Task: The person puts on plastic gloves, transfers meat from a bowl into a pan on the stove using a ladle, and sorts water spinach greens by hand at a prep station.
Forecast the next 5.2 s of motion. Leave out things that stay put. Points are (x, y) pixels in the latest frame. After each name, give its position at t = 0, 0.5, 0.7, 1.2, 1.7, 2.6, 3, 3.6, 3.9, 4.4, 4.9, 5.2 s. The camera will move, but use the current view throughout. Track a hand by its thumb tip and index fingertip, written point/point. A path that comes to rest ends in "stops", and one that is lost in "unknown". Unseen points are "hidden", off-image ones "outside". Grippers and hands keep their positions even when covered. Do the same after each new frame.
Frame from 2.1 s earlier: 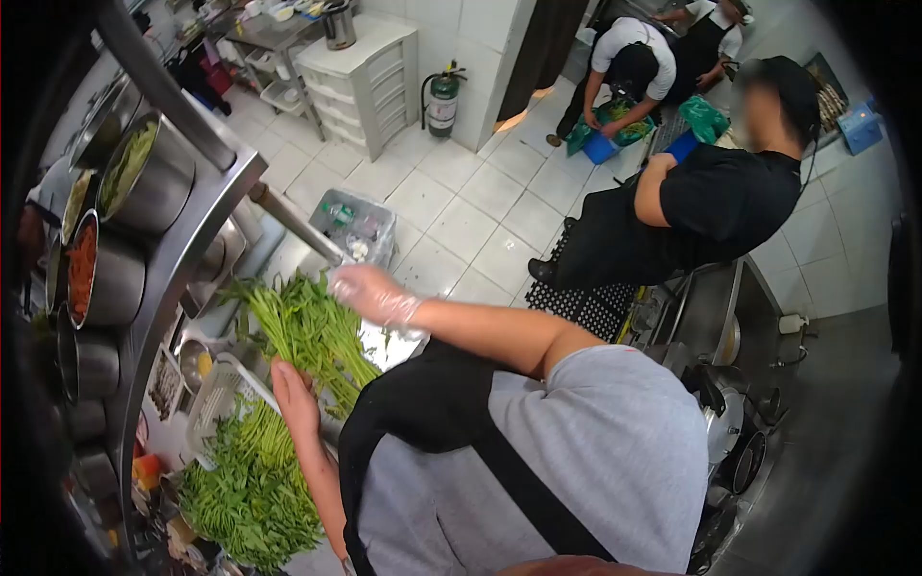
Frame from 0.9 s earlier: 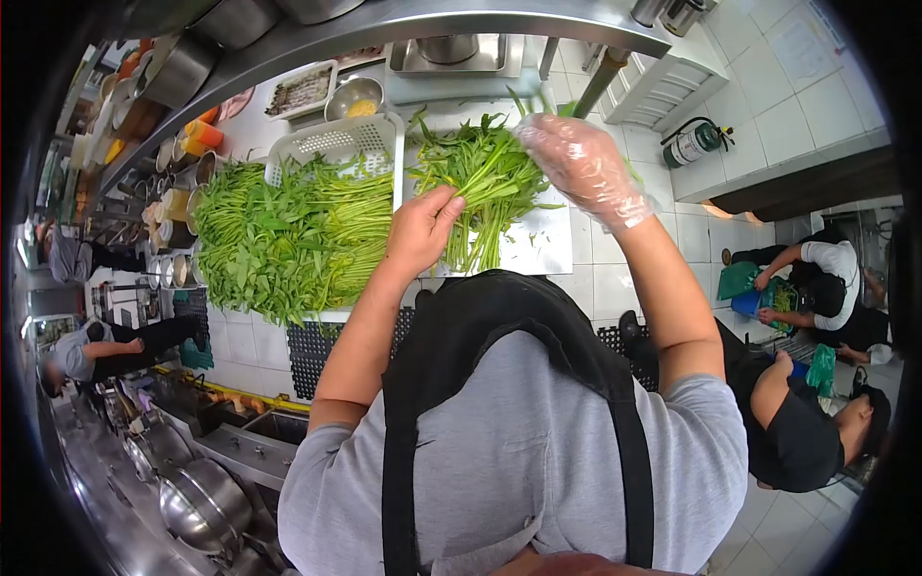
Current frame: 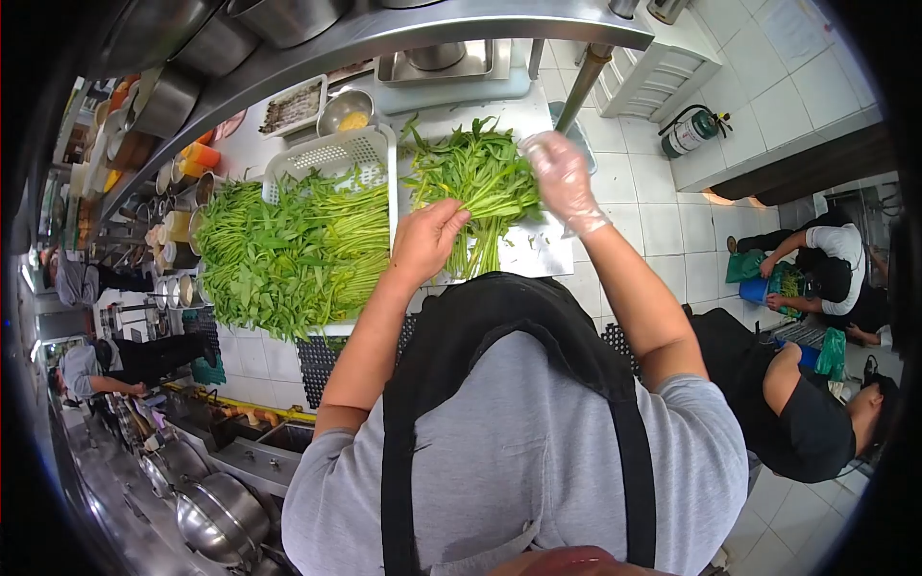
bunch of water spinach stalks: (493, 190) (477, 172) (487, 174) (484, 190) (469, 183) (472, 185) (467, 196) (424, 188) (447, 180) (438, 185) (433, 182) (450, 185)
handful of water spinach leaf tips: (610, 152) (635, 165) (573, 158) (596, 162) (620, 167) (557, 165) (573, 156) (595, 144) (560, 154) (562, 156) (554, 175) (562, 198)
left hand: (467, 216)/(463, 209) (455, 206)/(443, 201) (466, 205)/(452, 201) (468, 212)/(459, 205) (454, 208)/(451, 205) (458, 209)/(458, 197) (457, 214)/(455, 202) (423, 207)/(422, 208) (444, 205)/(443, 206) (436, 203)/(435, 210) (443, 197)/(437, 211) (458, 202)/(454, 219)
right hand: (528, 152)/(524, 146) (643, 122)/(636, 111) (544, 190)/(531, 175) (519, 159)/(514, 160) (597, 157)/(599, 136) (550, 175)/(534, 158) (512, 213)/(502, 199) (611, 104)/(602, 96) (511, 183)/(500, 172) (560, 129)/(553, 123) (516, 203)/(501, 188) (558, 154)/(555, 153)

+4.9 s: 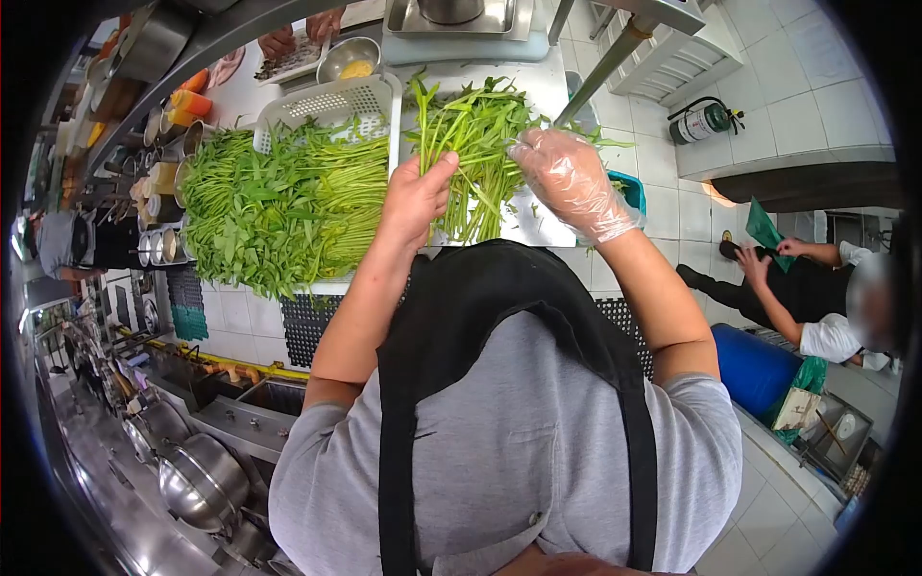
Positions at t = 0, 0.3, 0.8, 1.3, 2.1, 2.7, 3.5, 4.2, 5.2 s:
bunch of water spinach stalks: (444, 137) (462, 141) (657, 179) hidden hidden hidden hidden hidden hidden
handful of water spinach leaf tips: (576, 144) (579, 169) (757, 263) (692, 241) (506, 185) (566, 144) (622, 104) (585, 85) (568, 65)
bunch of water spinach stalks: hidden hidden hidden hidden (447, 122) (466, 106) (455, 120) (464, 140) (441, 143)
left hand: (454, 154)/(445, 168) (469, 161)/(463, 179) (650, 198)/(636, 183) (458, 166)/(435, 169) (449, 173)/(447, 167) (438, 149)/(429, 166) (439, 160)/(443, 148) (456, 175)/(458, 154) (429, 182)/(433, 163)
right hand: (532, 168)/(517, 150) (581, 123)/(577, 122) (797, 234)/(792, 222) (715, 193)/(705, 190) (484, 200)/(482, 189) (551, 153)/(550, 132) (624, 66)/(612, 58) (534, 146)/(516, 126) (525, 122)/(502, 107)

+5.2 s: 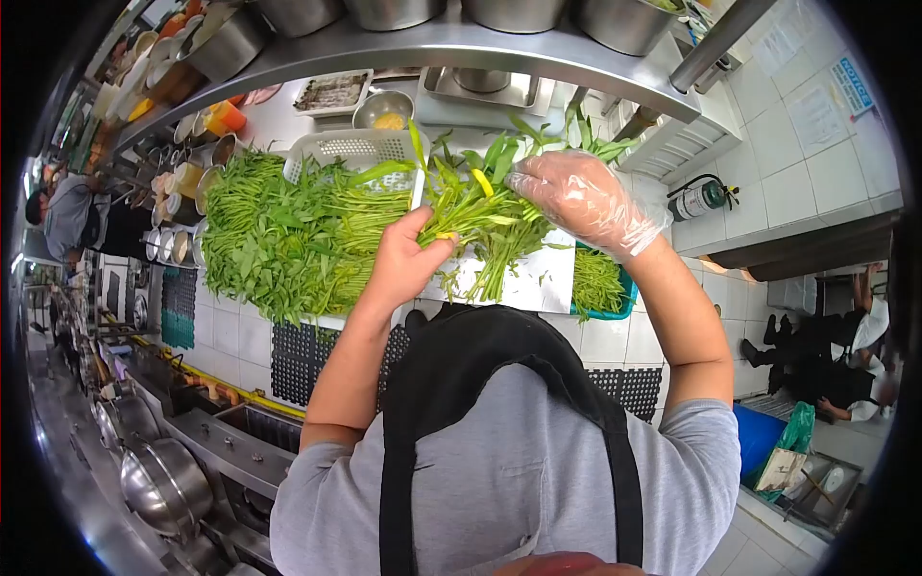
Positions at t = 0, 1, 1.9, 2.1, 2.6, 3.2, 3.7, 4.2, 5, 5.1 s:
handful of water spinach leaf tips: (583, 148) (583, 143) (602, 177) (588, 173) (586, 189) (607, 182) (685, 278) (692, 329) (535, 276) (526, 275)
bunch of water spinach stalks: (468, 204) (475, 204) (417, 186) (435, 190) (410, 186) (465, 180) (576, 225) (628, 255) hidden hidden
left hand: (452, 238)/(457, 221) (452, 233)/(456, 210) (421, 216)/(408, 238) (435, 217)/(420, 241) (419, 217)/(405, 241) (457, 218)/(445, 229) (577, 267)/(575, 257) (611, 266)/(603, 256) (486, 255)/(478, 255) (488, 254)/(485, 261)
right hand: (542, 195)/(525, 180) (543, 202)/(526, 184) (556, 194)/(549, 180) (523, 209)/(510, 191) (605, 148)/(594, 146) (546, 209)/(525, 182) (711, 242)/(703, 239) (711, 291)/(706, 291) (505, 268)/(505, 255) (503, 272)/(502, 260)

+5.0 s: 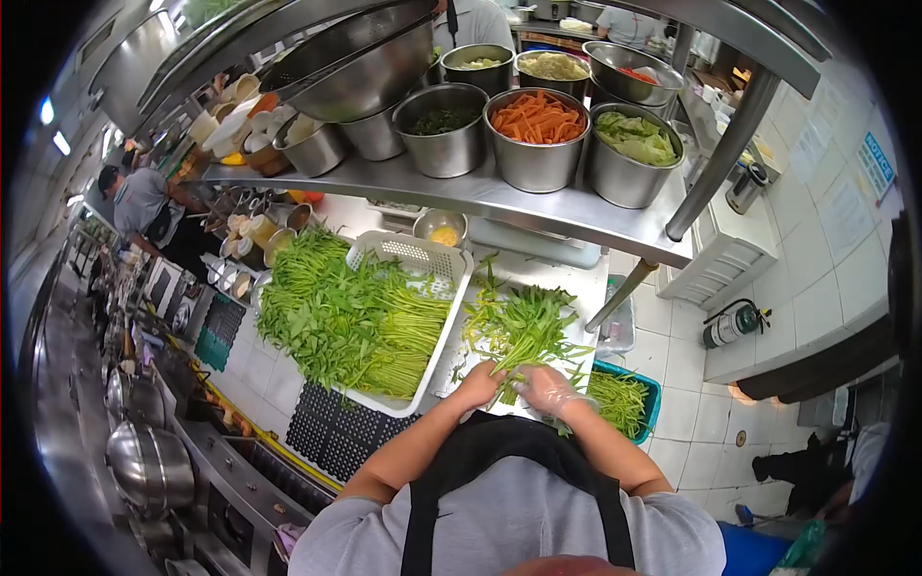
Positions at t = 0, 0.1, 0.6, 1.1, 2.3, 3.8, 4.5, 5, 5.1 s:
handful of water spinach leaf tips: (542, 396) (535, 393) (536, 393) (537, 383) (625, 339) (609, 360) (556, 384) (630, 413) (626, 405)
bunch of water spinach stalks: (527, 338) (527, 338) (520, 336) (511, 330) (511, 312) (521, 300) (542, 299) (524, 300) (524, 310)
left hand: (505, 370)/(499, 369) (506, 371)/(503, 376) (502, 369)/(504, 373) (494, 365)/(494, 371) (493, 344)/(483, 351) (515, 346)/(505, 346) (532, 342)/(530, 348) (497, 332)/(498, 337) (501, 339)/(501, 341)
right hand: (515, 385)/(519, 373) (515, 388)/(518, 377) (515, 392)/(513, 377) (515, 388)/(506, 375) (600, 351)/(589, 336) (567, 374)/(562, 351) (544, 345)/(543, 345) (629, 388)/(637, 387) (624, 377)/(631, 371)

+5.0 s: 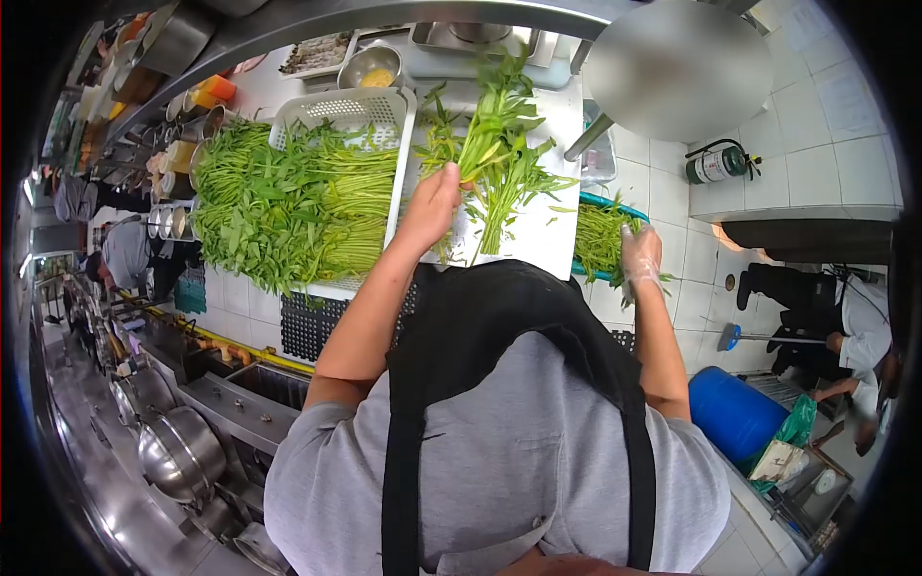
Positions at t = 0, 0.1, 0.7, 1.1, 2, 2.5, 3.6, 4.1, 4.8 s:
handful of water spinach leaf tips: (631, 256) (627, 248) (613, 147) (586, 177) (597, 163) (617, 124) (567, 164) (601, 138) (590, 149)
bunch of water spinach stalks: (487, 130) (489, 141) (508, 162) (482, 148) (494, 148) (504, 168) (464, 143) (463, 148) (438, 150)
left hand: (460, 174)/(462, 179) (467, 181)/(466, 183) (477, 198)/(473, 196) (464, 186)/(461, 186) (465, 186)/(456, 185) (476, 192)/(464, 186) (439, 177)/(438, 178) (455, 181)/(458, 172) (433, 185)/(436, 176)
right hand: (627, 226)/(635, 225) (621, 214)/(628, 207) (563, 175)/(554, 158) (579, 148)/(580, 138) (615, 123)/(613, 119) (549, 163)/(541, 151) (568, 111)/(560, 115) (529, 164)/(520, 152) (599, 95)/(594, 96)

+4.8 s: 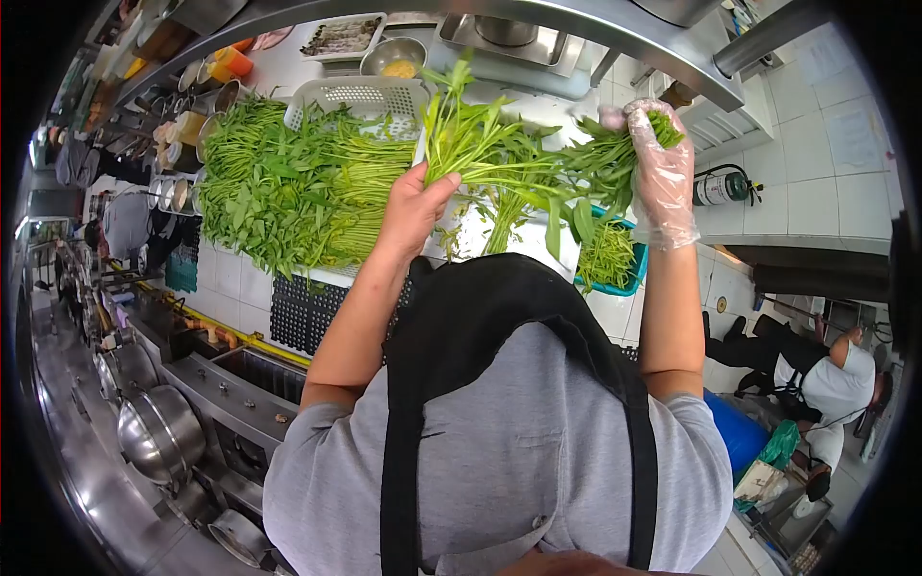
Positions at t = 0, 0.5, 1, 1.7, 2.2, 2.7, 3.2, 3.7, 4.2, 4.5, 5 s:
handful of water spinach leaf tips: (617, 158) (644, 174) (635, 182) (607, 193) (639, 211) (665, 293) (710, 332) (657, 255) (609, 248) (614, 237) (622, 151)
bunch of water spinach stalks: (464, 144) (488, 145) (491, 145) (481, 135) (536, 142) (610, 185) (639, 251) hidden hidden hidden hidden
bunch of water spinach stalks: (513, 199) (513, 199) (513, 199) (513, 199) (513, 199) (513, 199) (513, 199) (525, 186) (509, 169) (518, 155) (536, 180)
left hand: (456, 177)/(460, 169) (472, 174)/(476, 173) (474, 168)/(462, 182) (481, 171)/(485, 161) (528, 178)/(532, 166) (599, 217)/(597, 215) (647, 208)/(638, 207) (511, 243)/(485, 235) (477, 205)/(462, 196) (479, 181)/(469, 191) (506, 194)/(491, 185)
right hand: (631, 108)/(625, 109) (593, 187)/(577, 171) (588, 190)/(572, 166) (603, 164)/(606, 158) (581, 216)/(569, 185) (691, 255)/(683, 250) (748, 308)/(746, 302) (671, 213)/(666, 214) (607, 207)/(605, 207) (612, 192)/(611, 186) (569, 174)/(555, 157)

